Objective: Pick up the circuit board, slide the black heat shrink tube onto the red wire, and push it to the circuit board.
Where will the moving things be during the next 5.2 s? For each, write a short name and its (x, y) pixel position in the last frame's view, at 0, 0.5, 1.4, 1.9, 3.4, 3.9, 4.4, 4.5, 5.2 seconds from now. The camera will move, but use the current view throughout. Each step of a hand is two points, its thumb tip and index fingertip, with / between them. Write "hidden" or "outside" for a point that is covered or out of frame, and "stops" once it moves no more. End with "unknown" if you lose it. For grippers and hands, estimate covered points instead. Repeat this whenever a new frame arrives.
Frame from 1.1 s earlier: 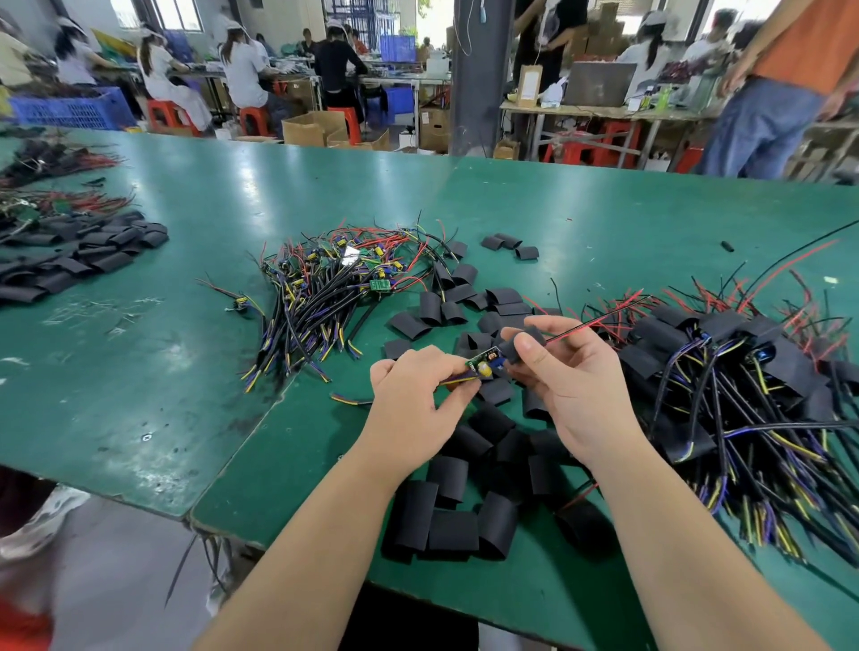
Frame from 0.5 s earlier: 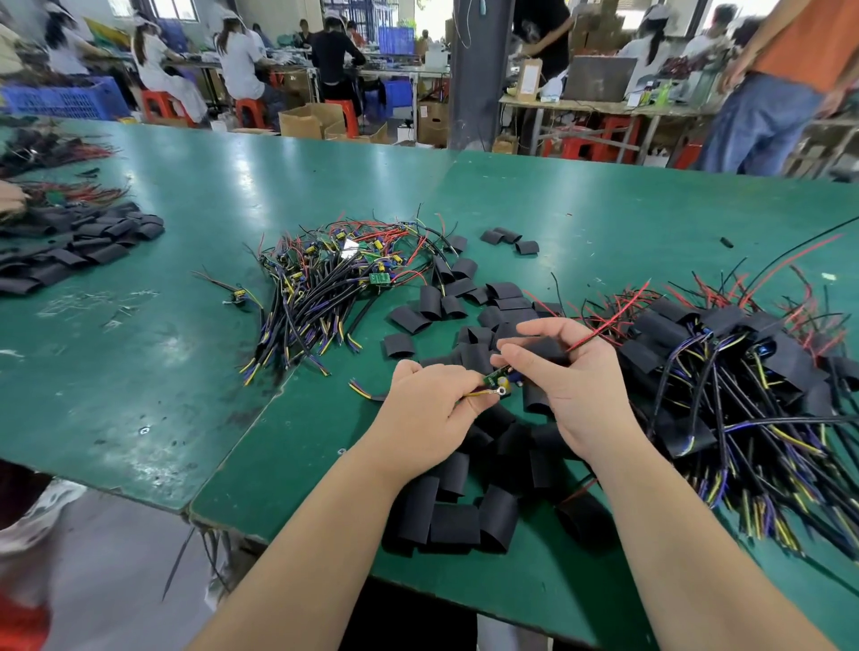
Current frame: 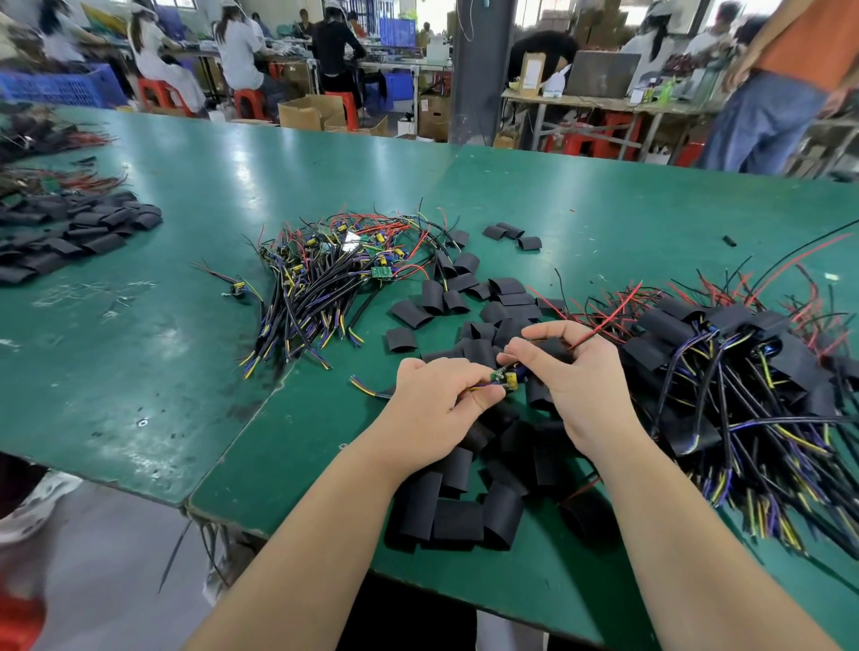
small circuit board with wires: (507, 377) (488, 341) (510, 336) (496, 330) (494, 339) (501, 346) (498, 328) (499, 330) (499, 337)
black heat shrink tube: (550, 350) (541, 333) (553, 328) (542, 323) (518, 339) (515, 344) (512, 325) (513, 325) (508, 334)
left hand: (500, 381)/(498, 392) (473, 347)/(480, 350) (491, 335)/(486, 352) (471, 336)/(472, 361) (485, 344)/(476, 365) (490, 349)/(467, 371) (479, 338)/(482, 345) (482, 343)/(488, 352) (481, 342)/(489, 355)
right hand: (513, 342)/(525, 335) (529, 337)/(533, 317) (550, 336)/(548, 303) (530, 351)/(542, 305) (509, 353)/(514, 310) (512, 357)/(512, 322) (540, 331)/(520, 315) (535, 332)/(515, 316) (536, 330)/(508, 338)

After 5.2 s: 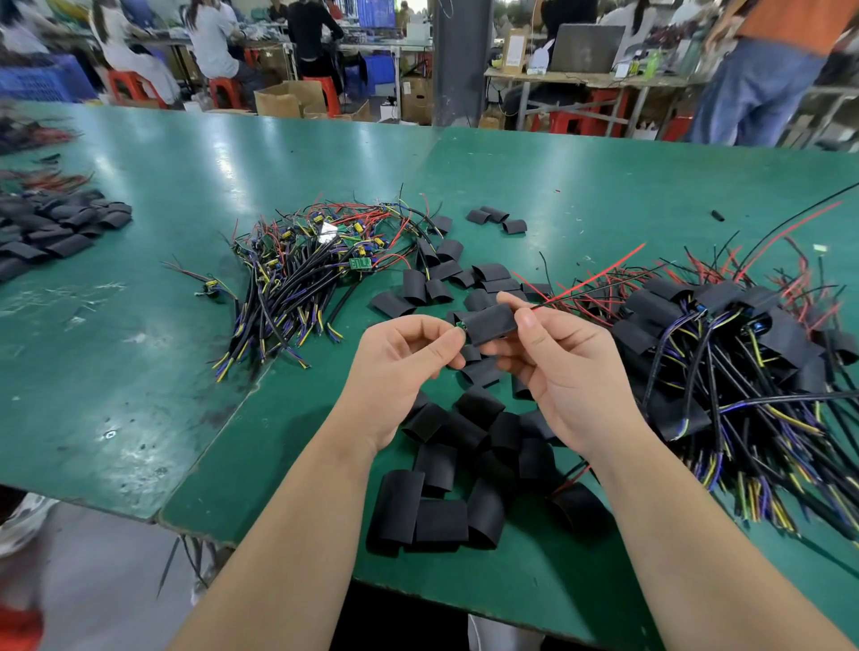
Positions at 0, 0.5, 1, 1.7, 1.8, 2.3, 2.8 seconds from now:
small circuit board with wires: (479, 328) (483, 324) (488, 323) (512, 310) (520, 322) (713, 178) (706, 301)
black heat shrink tube: (489, 323) (484, 324) (489, 323) (513, 308) (523, 320) (715, 177) (709, 298)
left hand: (461, 333)/(469, 347) (465, 338)/(461, 331) (470, 337)/(470, 303) (466, 343)/(475, 327) (473, 346)/(483, 334) (389, 308)/(424, 316) (497, 569)/(490, 417)
right hand: (518, 318)/(489, 327) (512, 317)/(494, 303) (505, 331)/(508, 319) (511, 327)/(529, 320) (497, 333)/(515, 331) (689, 190)/(695, 168) (688, 314)/(696, 284)

